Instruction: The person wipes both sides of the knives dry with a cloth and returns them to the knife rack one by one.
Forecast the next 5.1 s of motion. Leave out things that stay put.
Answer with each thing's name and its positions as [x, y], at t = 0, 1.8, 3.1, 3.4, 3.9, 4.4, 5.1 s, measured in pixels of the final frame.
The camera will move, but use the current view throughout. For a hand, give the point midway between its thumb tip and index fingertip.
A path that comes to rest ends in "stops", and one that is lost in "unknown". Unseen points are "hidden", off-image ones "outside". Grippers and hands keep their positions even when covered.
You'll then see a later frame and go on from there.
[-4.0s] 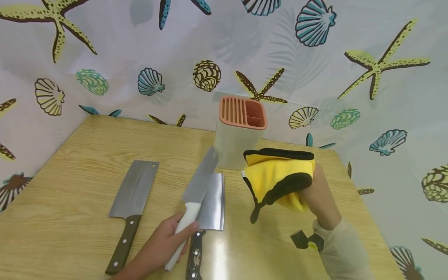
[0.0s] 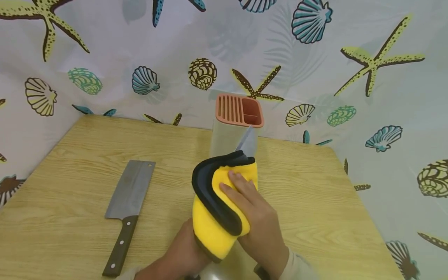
yellow and dark gray cloth: [220, 201] [220, 210] [221, 210] [238, 177] [284, 147] [222, 203] [277, 157]
white-handled knife: [225, 183] [220, 188] [216, 187] [219, 201] [214, 190] [208, 195] [217, 201]
left hand: [224, 233] [225, 224] [220, 227] [221, 239] [216, 227] [219, 218] [209, 237]
right hand: [225, 191] [222, 194] [221, 203] [237, 170] [282, 133] [222, 192] [276, 144]

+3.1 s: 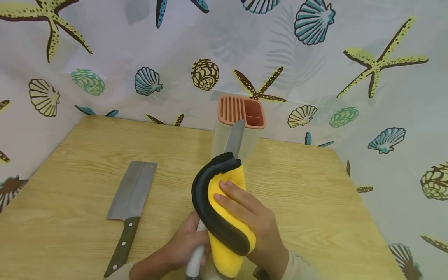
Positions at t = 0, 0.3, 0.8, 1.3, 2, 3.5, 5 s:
yellow and dark gray cloth: [222, 210] [240, 177] [285, 147] [224, 203] [279, 157] [301, 179] [301, 181]
white-handled knife: [218, 187] [219, 201] [214, 190] [208, 195] [218, 202] [170, 211] [171, 208]
large cleaver with olive-brown handle: [131, 203] [131, 203] [131, 203] [131, 203] [131, 203] [131, 203] [145, 181]
left hand: [221, 227] [222, 239] [217, 227] [220, 218] [210, 237] [174, 226] [144, 197]
right hand: [222, 202] [239, 170] [284, 133] [223, 192] [278, 144] [305, 159] [303, 164]

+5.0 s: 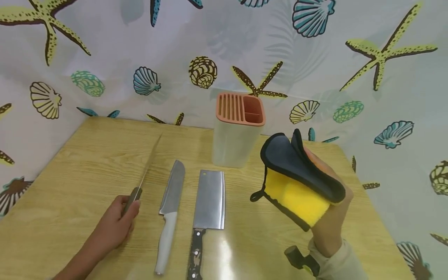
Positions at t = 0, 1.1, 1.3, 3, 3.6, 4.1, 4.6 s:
yellow and dark gray cloth: [298, 179] [230, 204] [207, 210] [211, 213] [252, 167] [230, 189] [207, 213]
large cleaver with olive-brown handle: [142, 180] [201, 155] hidden [229, 157] [223, 193] [225, 179] [221, 156]
left hand: [144, 197] [200, 222] unknown
right hand: [301, 162] [233, 185] [206, 193] [215, 197] [259, 150] unknown

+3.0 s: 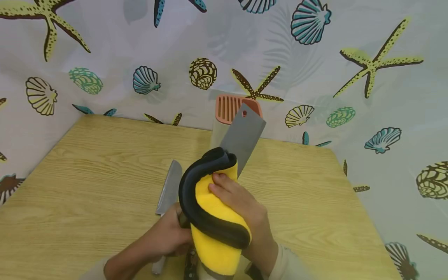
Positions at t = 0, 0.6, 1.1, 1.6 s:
yellow and dark gray cloth: [212, 210] [253, 166] [231, 187] [208, 210]
large cleaver with olive-brown handle: [231, 156] [226, 190] [228, 177] [223, 154]
left hand: [205, 230] [200, 240] [203, 238] [205, 221]
right hand: [216, 195] [259, 150] unknown

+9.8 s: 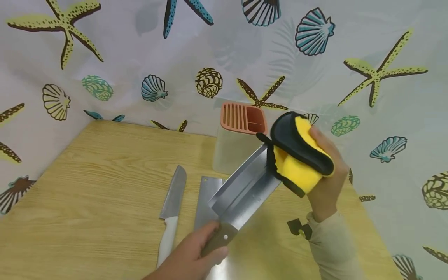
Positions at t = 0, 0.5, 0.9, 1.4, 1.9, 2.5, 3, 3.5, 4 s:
yellow and dark gray cloth: [298, 153] [232, 213] [238, 192] [290, 155] [245, 179] [226, 194] [245, 178] [231, 188] [290, 150]
large cleaver with olive-brown handle: [242, 193] [247, 172] [237, 192] [240, 197] [228, 213] [237, 184] [230, 213] [241, 192] [239, 190]
left hand: [227, 237] [228, 224] [230, 225] [230, 237] [231, 229] [223, 225] [228, 227] [226, 231] [222, 235]
right hand: [300, 139] [238, 199] [240, 189] [291, 143] [249, 169] [235, 192] [251, 176] [237, 182] [302, 143]

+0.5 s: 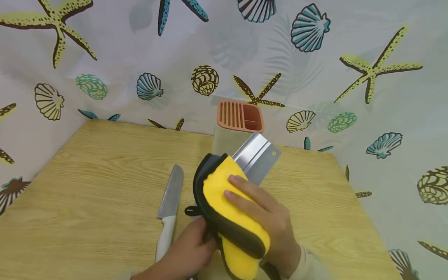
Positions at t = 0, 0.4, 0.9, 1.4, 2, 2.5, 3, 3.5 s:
yellow and dark gray cloth: [227, 212] [234, 190] [286, 153] [241, 177] [223, 192] [241, 176] [227, 186] [286, 148]
large cleaver with olive-brown handle: [244, 170] [234, 190] [237, 195] [225, 212] [233, 182] [227, 211] [238, 190] [235, 189]
left hand: [225, 223] [227, 223] [226, 235] [228, 227] [220, 223] [225, 226] [223, 229] [219, 233]
right hand: [233, 197] [236, 188] [287, 140] [245, 167] [232, 191] [247, 174] [233, 180] [298, 141]

